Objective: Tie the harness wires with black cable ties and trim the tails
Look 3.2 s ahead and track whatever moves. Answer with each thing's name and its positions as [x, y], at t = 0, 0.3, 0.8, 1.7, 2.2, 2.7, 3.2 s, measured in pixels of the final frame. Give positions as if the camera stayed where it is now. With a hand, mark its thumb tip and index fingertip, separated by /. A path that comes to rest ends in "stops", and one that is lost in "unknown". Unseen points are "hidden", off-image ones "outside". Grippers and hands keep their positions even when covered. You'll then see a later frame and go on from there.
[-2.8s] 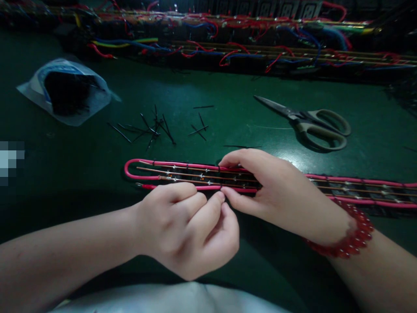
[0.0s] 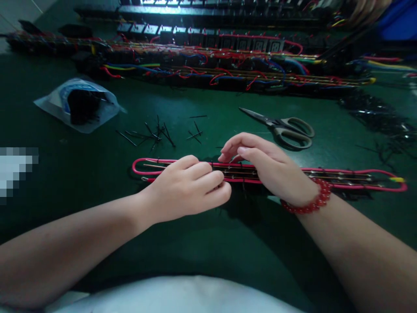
scissors with grey handles: [276, 127] [276, 127] [276, 127] [284, 131] [284, 130] [282, 129] [288, 116]
long black harness assembly with looped red wire: [257, 176] [257, 177] [261, 175] [259, 176] [254, 175] [251, 175] [249, 167]
left hand: [216, 183]/[220, 184] [214, 179]/[215, 182] [212, 175]/[213, 178] [209, 174]/[213, 156] [198, 178]/[201, 157] [182, 177]/[186, 157] [186, 157]/[181, 147]
right hand: [236, 150]/[224, 154] [235, 150]/[223, 156] [291, 133]/[286, 133] [282, 138]/[292, 136] [283, 136]/[294, 139] [283, 134]/[294, 139] [284, 129]/[292, 120]

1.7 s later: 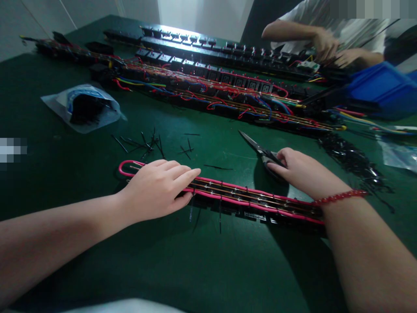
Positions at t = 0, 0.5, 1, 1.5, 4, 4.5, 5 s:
scissors with grey handles: [268, 158] [267, 157] [266, 156] [270, 146] hidden hidden [251, 197]
long black harness assembly with looped red wire: [238, 197] [234, 196] [231, 195] [230, 187] [217, 173] [220, 174] [224, 176]
left hand: [192, 188]/[199, 172] [180, 191]/[187, 171] [165, 188]/[173, 168] [173, 169]/[171, 158] [164, 158]/[159, 149] [165, 158]/[159, 149] [169, 161]/[161, 152]
right hand: [266, 164]/[275, 164] [267, 163]/[276, 167] [266, 161]/[276, 167] [266, 157]/[275, 150] unknown

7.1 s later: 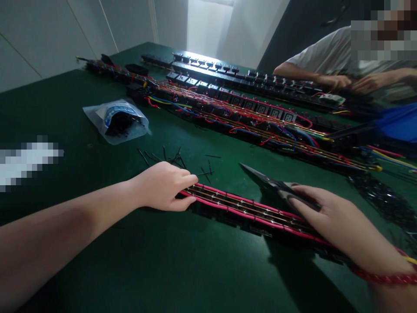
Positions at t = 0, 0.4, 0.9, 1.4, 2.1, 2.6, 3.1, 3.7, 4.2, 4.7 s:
scissors with grey handles: [282, 189] [275, 184] stops
long black harness assembly with looped red wire: [257, 214] [259, 215] [263, 215] [269, 216] [264, 214] [261, 214] [260, 212] [255, 211] [249, 211] [249, 212]
black cable tie: hidden hidden hidden hidden [182, 158] [182, 158] [201, 174] [211, 190] [226, 179] [228, 179]
left hand: [195, 197]/[191, 187] [193, 197]/[194, 186] [198, 199]/[200, 188] [174, 157]/[174, 155] [178, 157]/[179, 159] [179, 157]/[178, 159] [195, 175]/[193, 177] [206, 189]/[203, 192] [207, 193]/[204, 195] [208, 207]/[209, 192]
right hand: [288, 194]/[286, 189] [285, 191]/[280, 184] [228, 211]/[227, 194] [231, 212]/[228, 195] [229, 212]/[228, 195] [229, 213]/[228, 195] [228, 212]/[227, 195] [210, 190]/[208, 188] [225, 174]/[229, 173] [227, 174]/[235, 169]

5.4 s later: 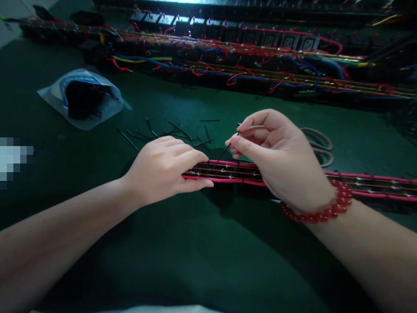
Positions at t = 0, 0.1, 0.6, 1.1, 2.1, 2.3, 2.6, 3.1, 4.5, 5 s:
black cable tie: [227, 148] [226, 149] [220, 156] [217, 156] [213, 163] [214, 163] [214, 161] [213, 166] stops
right hand: [228, 138]/[240, 130] [225, 140]/[236, 133] [217, 150]/[223, 147] [216, 154]/[217, 154] [212, 162]/[213, 165] [212, 163]/[214, 162] [212, 161]/[218, 160] [213, 167]/[213, 165] [216, 165]/[213, 166] [215, 163]/[212, 164]

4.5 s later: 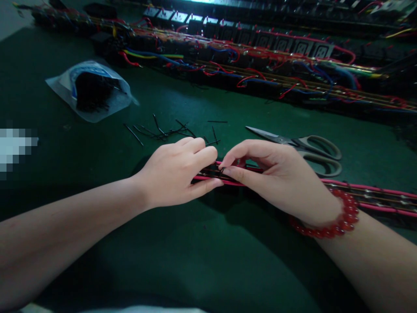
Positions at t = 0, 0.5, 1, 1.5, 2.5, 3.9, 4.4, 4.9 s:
long black harness assembly with looped red wire: [270, 183] [270, 181] [271, 182] [271, 182] [277, 184] [279, 185] [275, 184] [275, 185]
right hand: [224, 167]/[221, 168] [224, 165]/[221, 166] [223, 168]/[220, 167] [223, 169]/[220, 169] [225, 171]/[222, 175] [228, 172]/[225, 177] [223, 176]/[220, 180] [225, 172]/[222, 177]

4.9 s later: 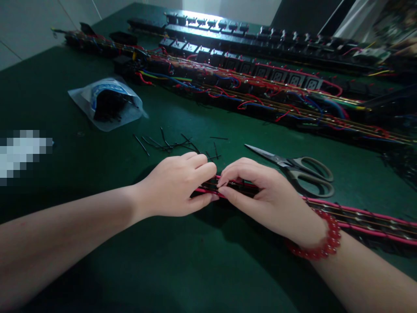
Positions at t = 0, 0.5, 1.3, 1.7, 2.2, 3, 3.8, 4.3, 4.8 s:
black cable tie: [218, 189] [215, 191] [225, 201] [218, 200] [215, 200] [217, 195] stops
left hand: [212, 189]/[206, 182] [212, 188]/[206, 181] [219, 205]/[217, 205] [216, 219]/[218, 214] [213, 231]/[215, 225] [211, 218]/[215, 214] [208, 218]/[214, 213] [207, 216]/[213, 213] [208, 221]/[216, 212]
right hand: [223, 186]/[221, 190] [221, 189]/[215, 193] [219, 196]/[217, 199] [220, 195]/[216, 192] [222, 193]/[217, 192] [222, 195]/[216, 191] [222, 194]/[215, 195] [222, 194]/[217, 197] [223, 194]/[223, 192]

